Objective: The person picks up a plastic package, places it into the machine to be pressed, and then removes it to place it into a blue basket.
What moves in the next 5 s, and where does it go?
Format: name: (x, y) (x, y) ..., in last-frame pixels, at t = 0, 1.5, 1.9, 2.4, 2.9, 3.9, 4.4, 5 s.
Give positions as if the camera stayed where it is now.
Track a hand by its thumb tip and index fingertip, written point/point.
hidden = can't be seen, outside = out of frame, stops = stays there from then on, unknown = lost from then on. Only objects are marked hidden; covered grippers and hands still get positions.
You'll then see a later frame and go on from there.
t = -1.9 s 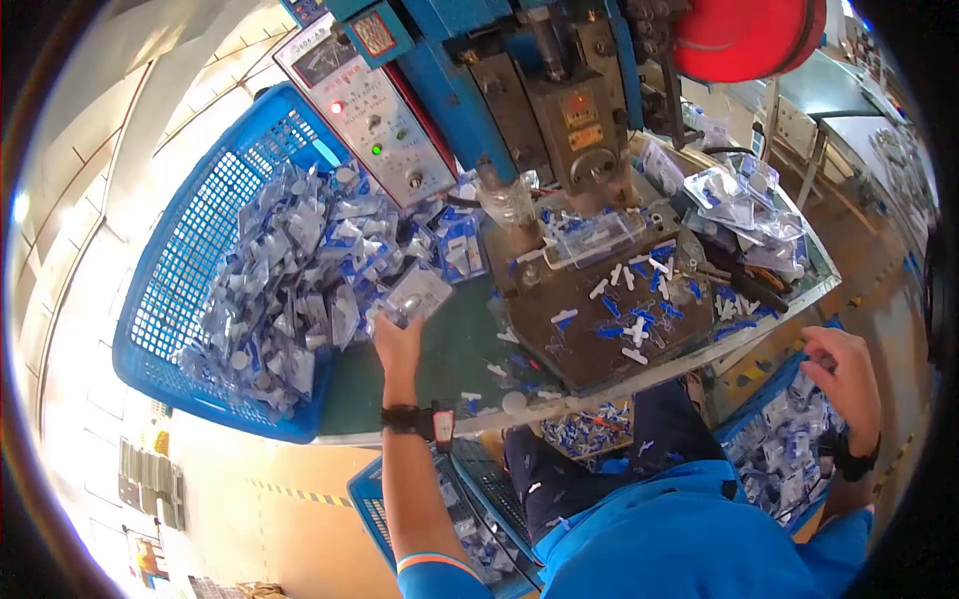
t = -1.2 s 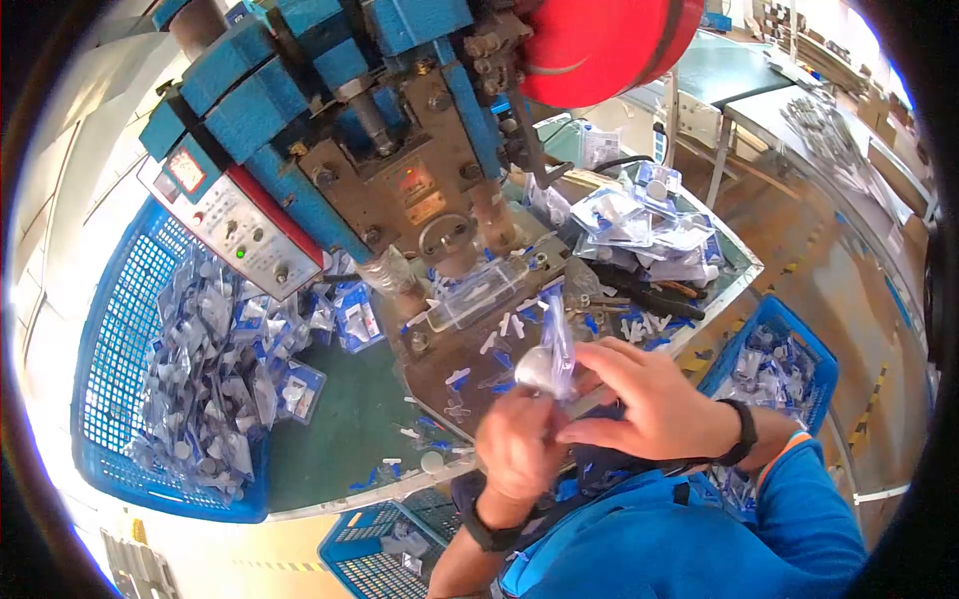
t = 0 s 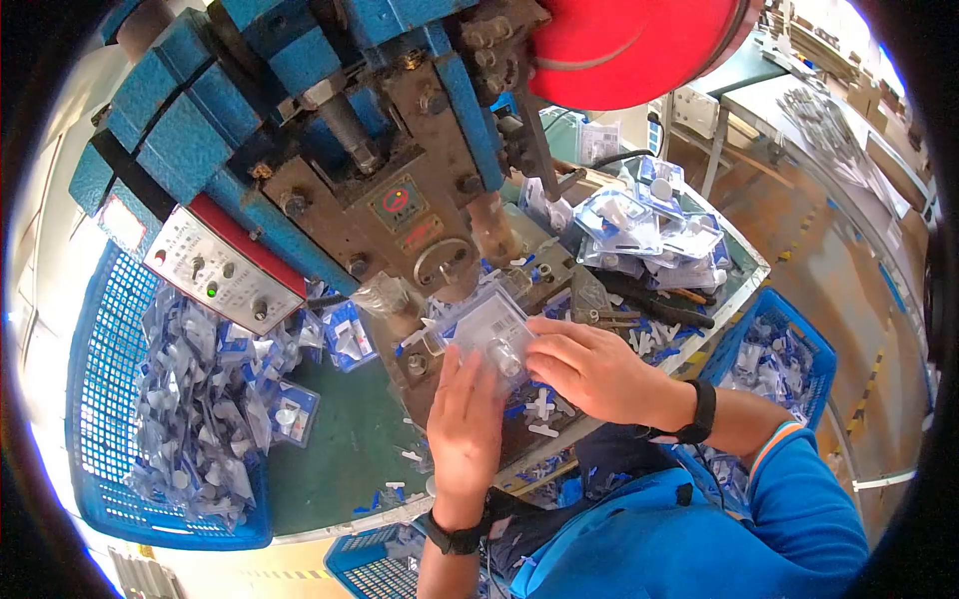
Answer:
blue-carded clear blister package: (491, 338) (489, 333) (488, 332) (488, 330) (480, 321) (505, 455) (520, 477) (534, 446)
left hand: (495, 395)/(490, 372) (505, 391)/(488, 362) (505, 390)/(488, 363) (504, 390)/(488, 364) (500, 386)/(485, 359) (472, 486)/(488, 433) (516, 517)/(502, 478) (485, 495)/(508, 455)
right hand: (546, 383)/(533, 360) (545, 358)/(529, 339) (541, 356)/(527, 337) (543, 360)/(526, 339) (541, 351)/(524, 336) (562, 457)/(558, 437) (543, 465)/(549, 450) (538, 542)/(521, 536)

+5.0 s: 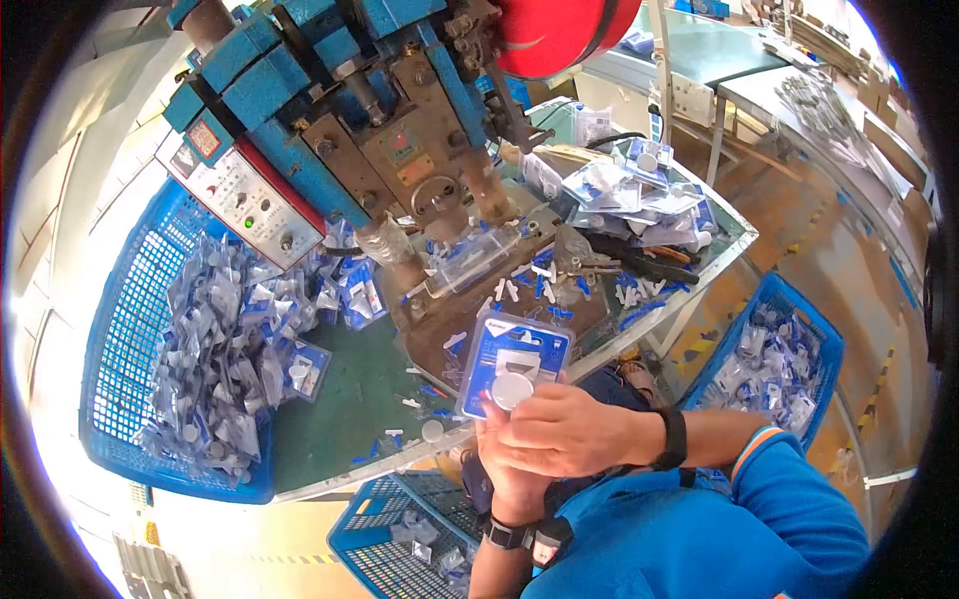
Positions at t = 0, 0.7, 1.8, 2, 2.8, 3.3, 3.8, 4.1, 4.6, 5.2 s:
blue-carded clear blister package: (514, 368) (752, 334) hidden hidden hidden hidden hidden hidden hidden hidden
blue-carded clear blister package: (361, 294) (361, 294) (437, 279) (490, 267) (477, 255) stops
left hand: (470, 422)/(494, 386) (520, 397)/(532, 398) (451, 329)/(450, 306) (522, 317)/(524, 293) (483, 317)/(480, 299) (483, 321)/(479, 300) unknown
right hand: (515, 463)/(496, 450) (778, 351)/(778, 341) (581, 332)/(554, 292) (539, 311)/(520, 285) (528, 297)/(516, 274) stops

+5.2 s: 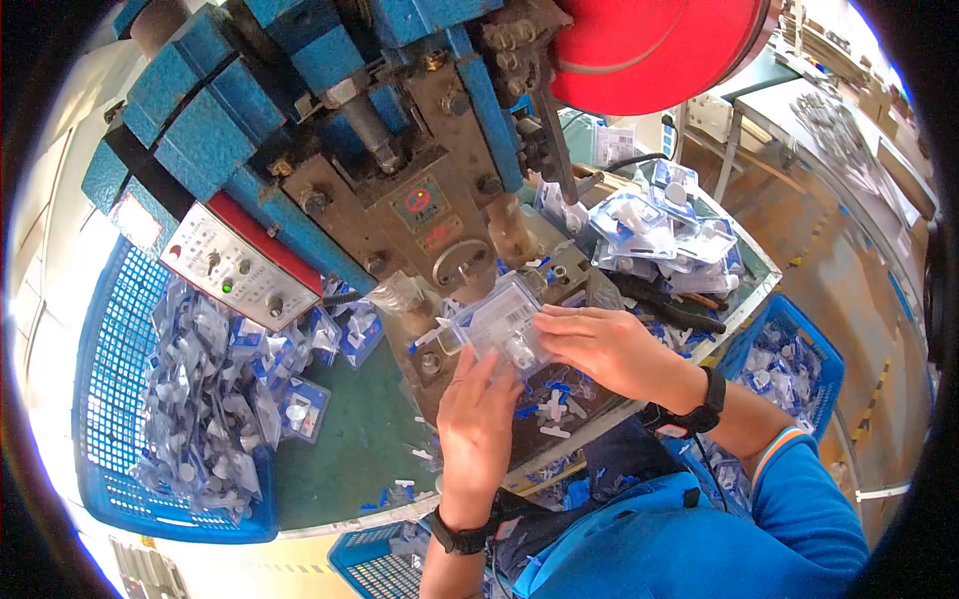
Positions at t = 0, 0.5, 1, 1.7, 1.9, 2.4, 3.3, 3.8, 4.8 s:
blue-carded clear blister package: (503, 328) (503, 329) (502, 329) (497, 319) (497, 321) (510, 347) (496, 453) (526, 457) hidden
left hand: (511, 390)/(508, 372) (511, 391)/(508, 373) (512, 390)/(510, 374) (505, 389)/(507, 369) (504, 387)/(500, 359) (516, 407)/(515, 407) (488, 503)/(485, 468) (528, 510)/(513, 492) (387, 447)/(377, 444)
right hand: (560, 358)/(546, 341) (562, 358)/(547, 343) (561, 359)/(549, 343) (563, 353)/(547, 336) (561, 353)/(545, 336) (572, 395)/(559, 381) (544, 469)/(538, 427) (556, 441)/(564, 428) (790, 405)/(787, 368)

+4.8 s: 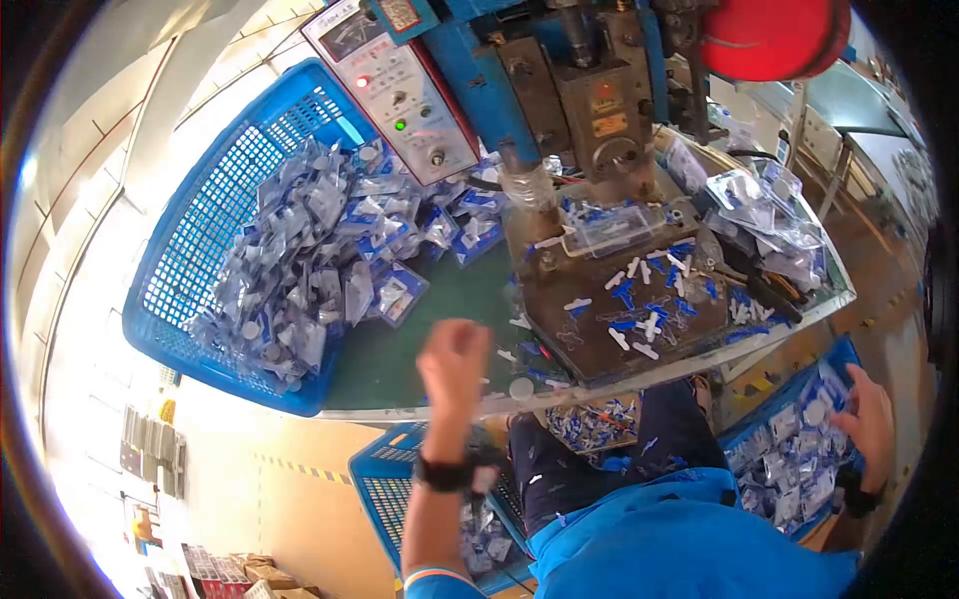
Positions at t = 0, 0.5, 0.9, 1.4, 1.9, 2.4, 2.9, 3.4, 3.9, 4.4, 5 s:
blue-carded clear blister package: (397, 295) (397, 290) (484, 315) (639, 284) (630, 241) stops
left hand: (482, 332)/(472, 327) (404, 317)/(385, 286) (454, 342)/(476, 324) (599, 305)/(627, 296) (622, 306)/(623, 280) (621, 301)/(622, 270) (621, 303)/(621, 273) stops
right hand: (839, 412)/(845, 373) (775, 368)/(778, 341) (709, 394)/(698, 357) (684, 328)/(681, 309) (663, 292)/(664, 275) (659, 281)/(660, 266) stops

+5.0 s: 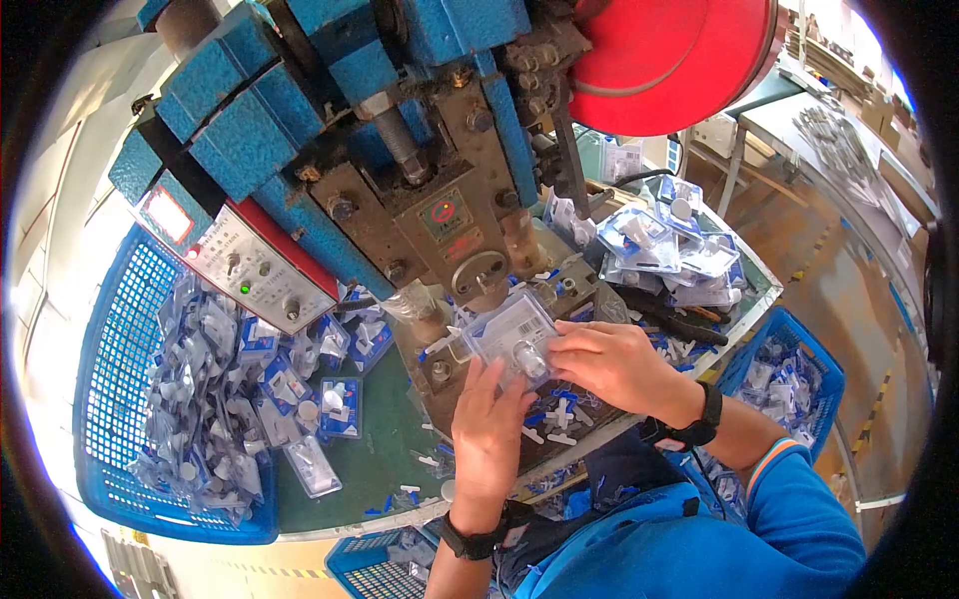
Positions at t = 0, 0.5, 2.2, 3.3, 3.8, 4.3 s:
blue-carded clear blister package: (512, 341) (512, 341) (494, 450) (545, 481) (538, 487) (544, 490)
right hand: (558, 375)/(558, 356) (558, 376)/(557, 358) (581, 457)/(576, 411) (555, 492)/(559, 482) (546, 493)/(551, 478) (563, 481)/(560, 466)

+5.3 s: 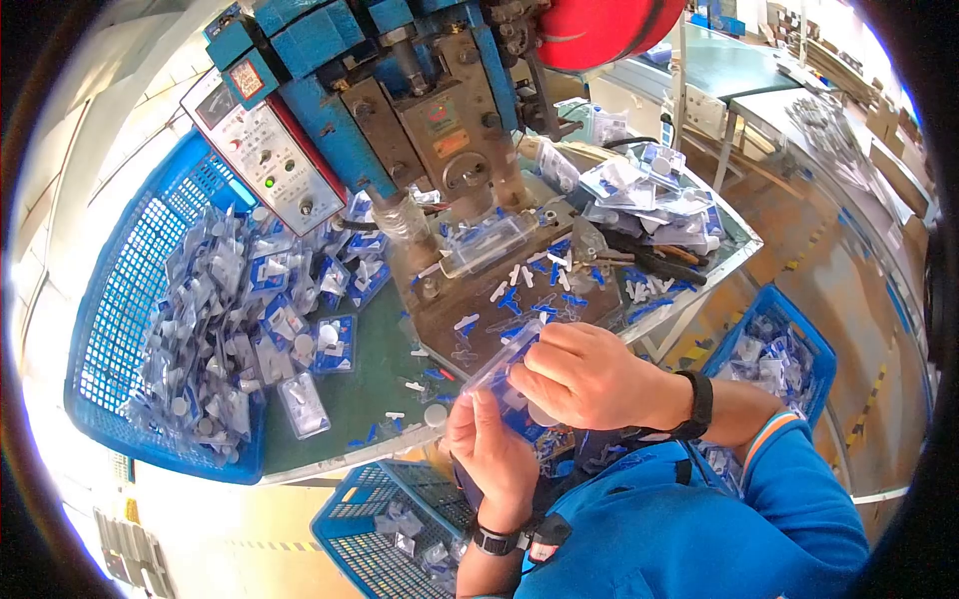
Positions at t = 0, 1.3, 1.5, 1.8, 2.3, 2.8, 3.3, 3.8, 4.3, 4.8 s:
blue-carded clear blister package: (509, 382) (788, 374) hidden hidden hidden hidden hidden hidden hidden hidden
blue-carded clear blister package: (303, 404) (303, 404) (303, 404) (303, 404) (291, 383) (555, 358) (498, 256) stops
left hand: (476, 397)/(489, 382) (512, 393)/(520, 378) (436, 391)/(444, 378) (341, 414)/(341, 404) (309, 396)/(278, 386) (523, 380)/(523, 361) (505, 317)/(495, 289) (502, 306)/(497, 285) stops
right hand: (526, 389)/(540, 382) (791, 395)/(786, 358) (817, 490)/(781, 460) (744, 536)/(671, 525) (680, 550)/(591, 519) (596, 351)/(577, 304) (555, 282)/(537, 267) (548, 272)/(535, 253) (543, 286)/(540, 266) (543, 287)/(541, 269)

